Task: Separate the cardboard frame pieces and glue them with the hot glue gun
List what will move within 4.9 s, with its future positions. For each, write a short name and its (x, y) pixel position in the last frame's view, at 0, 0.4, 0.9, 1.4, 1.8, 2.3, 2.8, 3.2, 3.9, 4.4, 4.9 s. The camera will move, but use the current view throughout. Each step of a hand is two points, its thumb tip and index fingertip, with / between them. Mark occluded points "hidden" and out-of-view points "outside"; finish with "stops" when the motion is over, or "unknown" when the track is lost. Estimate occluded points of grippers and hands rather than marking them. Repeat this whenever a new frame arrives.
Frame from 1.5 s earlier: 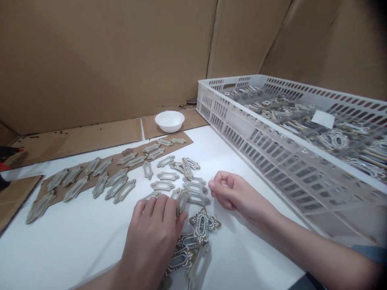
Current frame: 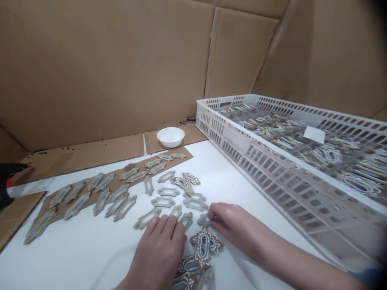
grey cardboard frame piece: (204, 219) (202, 219) (198, 223) (197, 216) (194, 216) (195, 217) (195, 219) (195, 223) (197, 224) stops
left hand: (180, 234)/(180, 239) (180, 231)/(181, 235) (192, 237)/(196, 229) unknown
right hand: (216, 221)/(213, 226) (213, 220)/(212, 227) (207, 229)/(202, 235) (207, 211)/(212, 218) (214, 217)/(204, 207) (205, 213)/(205, 208) (206, 222)/(203, 226) (209, 223)/(206, 217) (206, 227)/(209, 224) stops

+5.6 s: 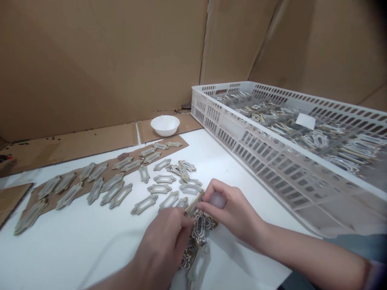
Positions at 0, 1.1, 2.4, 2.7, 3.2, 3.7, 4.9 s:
grey cardboard frame piece: (194, 203) (204, 174) stops
grey cardboard frame piece: (174, 144) (174, 144) (172, 143) (161, 134) (154, 142) (149, 146) (148, 149)
left hand: (183, 223)/(188, 227) (169, 195)/(169, 198) (172, 167)/(174, 166) (169, 168)/(173, 164) (157, 149)/(157, 146) (154, 145)/(153, 142) (151, 149)/(147, 145)
right hand: (200, 204)/(208, 205) (213, 174)/(211, 173) (187, 140)/(186, 138) (169, 130)/(169, 129) (161, 127)/(165, 132) (150, 140)/(160, 141) (151, 143)/(160, 143)

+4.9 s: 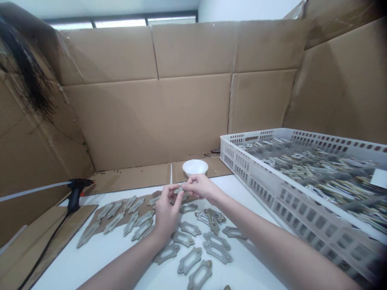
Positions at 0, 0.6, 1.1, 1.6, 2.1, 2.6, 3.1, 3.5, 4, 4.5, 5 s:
grey cardboard frame piece: (179, 189) (182, 185) (181, 188) (181, 188) (193, 187) (198, 187) (190, 185) (187, 186) (186, 185) (184, 188) (183, 188)
left hand: (181, 192)/(178, 188) (181, 194)/(178, 190) (178, 192)/(178, 188) (179, 194)/(180, 191) (186, 194)/(182, 194) (202, 220)/(206, 214) (199, 212)/(200, 214) (195, 206)/(196, 208) (184, 193)/(186, 199) (180, 190)/(181, 191) (184, 193)/(182, 187)
right hand: (182, 186)/(189, 187) (182, 187)/(188, 181) (182, 193)/(188, 187) (186, 196)/(184, 189) (202, 203)/(203, 198) (204, 200)/(206, 197) (190, 182)/(196, 187) (190, 181)/(190, 186) (194, 183)/(191, 178) (190, 185)/(189, 183) (185, 186)/(189, 184)

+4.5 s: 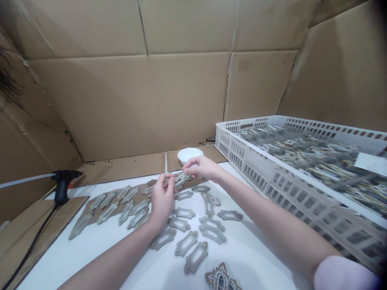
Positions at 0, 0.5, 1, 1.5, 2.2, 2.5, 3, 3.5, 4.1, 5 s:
grey cardboard frame piece: (178, 176) (178, 176) (179, 178) (179, 178) (188, 160) (188, 160) (183, 171) (182, 174) (178, 173) hidden
grey cardboard frame piece: (212, 234) (212, 234) (212, 234) (212, 234) (212, 234) (212, 234) (212, 234) (212, 234) (217, 239) (179, 177)
left hand: (175, 178)/(175, 179) (179, 181)/(177, 175) (180, 183)/(178, 177) (181, 183)/(179, 177) (185, 188)/(187, 184) (188, 195)/(191, 194) (194, 201)/(198, 203) (204, 222)/(207, 222) (210, 232)/(212, 231) (178, 180)/(177, 178)
right hand: (185, 173)/(184, 171) (180, 174)/(184, 172) (180, 175)/(185, 173) (182, 176)/(187, 174) (189, 157)/(195, 162) (190, 157)/(192, 161) (190, 170)/(187, 164) (186, 173)/(185, 172) (187, 174)/(183, 173) (184, 175)/(186, 173)

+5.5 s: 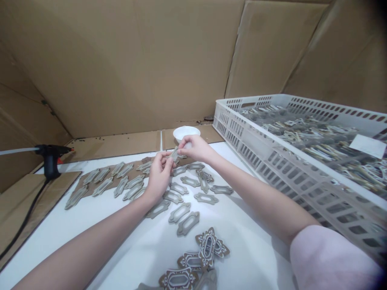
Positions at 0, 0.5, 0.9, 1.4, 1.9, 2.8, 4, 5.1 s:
grey cardboard frame piece: hidden hidden hidden hidden (204, 150) (182, 143) (172, 156) (173, 160)
grey cardboard frame piece: (175, 155) (175, 157) (174, 153) (180, 147) (192, 154) stops
left hand: (174, 158)/(173, 155) (175, 159)/(175, 156) (172, 157)/(172, 155) (171, 157)/(171, 154) (190, 178)/(194, 179) (202, 207)/(204, 197) (175, 161)/(171, 159) (175, 163)/(174, 161)
right hand: (179, 152)/(181, 151) (178, 152)/(180, 151) (180, 149)/(184, 144) (185, 155)/(181, 150) (205, 148)/(207, 147) (182, 142)/(187, 148) (175, 157)/(178, 154) (175, 158)/(182, 152)

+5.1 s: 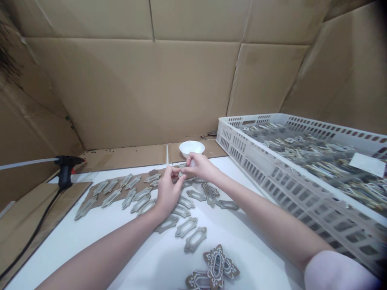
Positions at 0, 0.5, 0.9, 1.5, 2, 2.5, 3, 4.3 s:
grey cardboard frame piece: (227, 205) (227, 205) (227, 205) (227, 205) (227, 205) (223, 203) (225, 204) (207, 220)
grey cardboard frame piece: (181, 172) (184, 169) (199, 161) (205, 160) (212, 167) stops
left hand: (183, 176)/(181, 174) (183, 174)/(180, 171) (189, 179)/(189, 175) (212, 216)/(218, 213) (181, 233)/(184, 231) (198, 239)/(196, 238) outside/(214, 256) (202, 228)/(199, 220)
right hand: (182, 170)/(189, 166) (188, 155)/(196, 160) (201, 152)/(199, 155) (205, 154)/(203, 156) (217, 171)/(218, 175) (225, 196)/(224, 193) (226, 198)/(229, 199) (218, 220)/(219, 222)

